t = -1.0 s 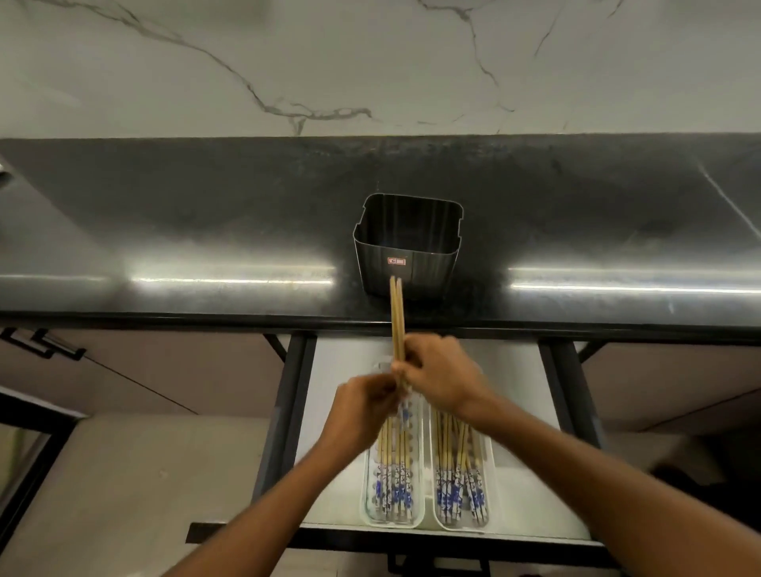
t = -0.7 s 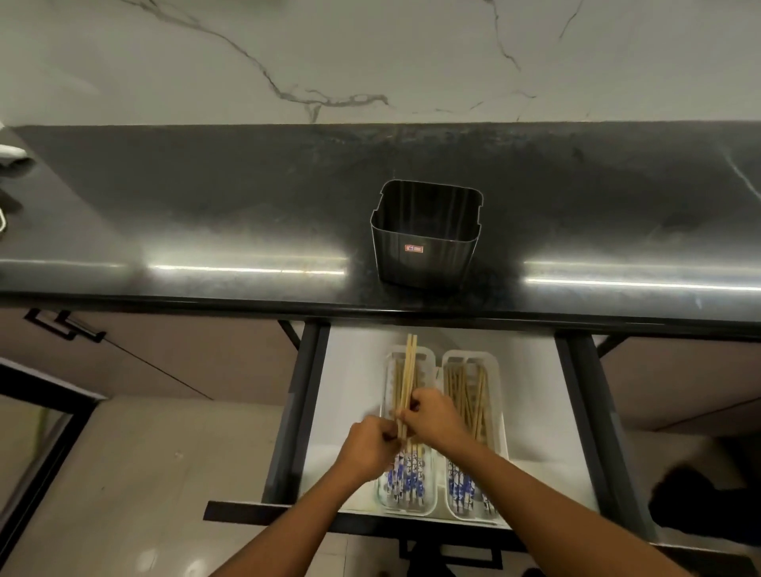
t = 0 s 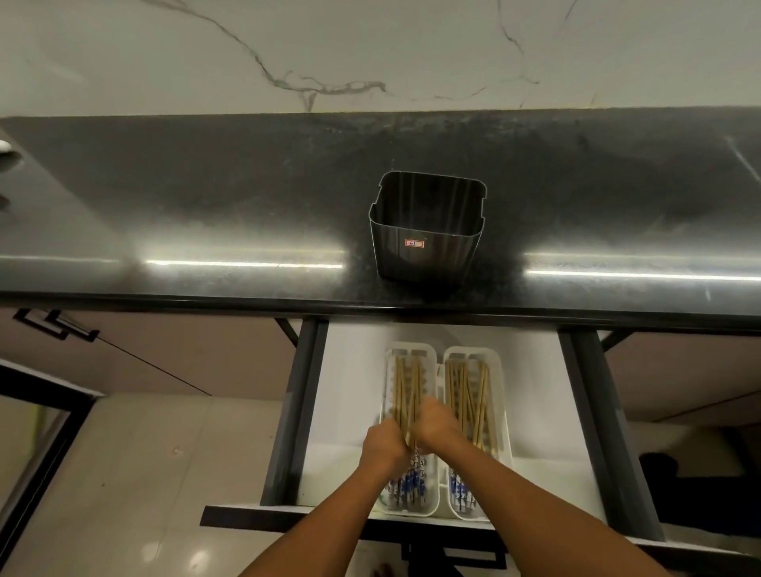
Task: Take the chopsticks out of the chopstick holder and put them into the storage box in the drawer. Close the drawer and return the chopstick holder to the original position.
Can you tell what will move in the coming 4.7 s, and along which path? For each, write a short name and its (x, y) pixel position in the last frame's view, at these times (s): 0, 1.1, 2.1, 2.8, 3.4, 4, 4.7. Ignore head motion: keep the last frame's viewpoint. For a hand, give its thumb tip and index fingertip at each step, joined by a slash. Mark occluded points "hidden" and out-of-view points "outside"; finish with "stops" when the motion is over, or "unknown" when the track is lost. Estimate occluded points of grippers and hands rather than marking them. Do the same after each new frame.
white-lined drawer with black handle: (445, 440) (446, 457) (451, 357) (439, 341) (445, 325) hidden hidden
black chopstick holder: (427, 230) (427, 230) (427, 230) (427, 230) (426, 229) (438, 110) (428, 80)
left hand: (405, 451)/(400, 449) (419, 551)/(420, 515) (413, 345)/(388, 280) (401, 319)/(360, 275) (390, 250)/(391, 216) (404, 132)/(415, 95) (401, 94)/(407, 61)
right hand: (421, 437)/(420, 433) (444, 547)/(436, 518) (444, 359)/(482, 293) (460, 324)/(490, 275) (447, 277)/(457, 227) (458, 137)/(470, 99) (441, 108)/(458, 73)

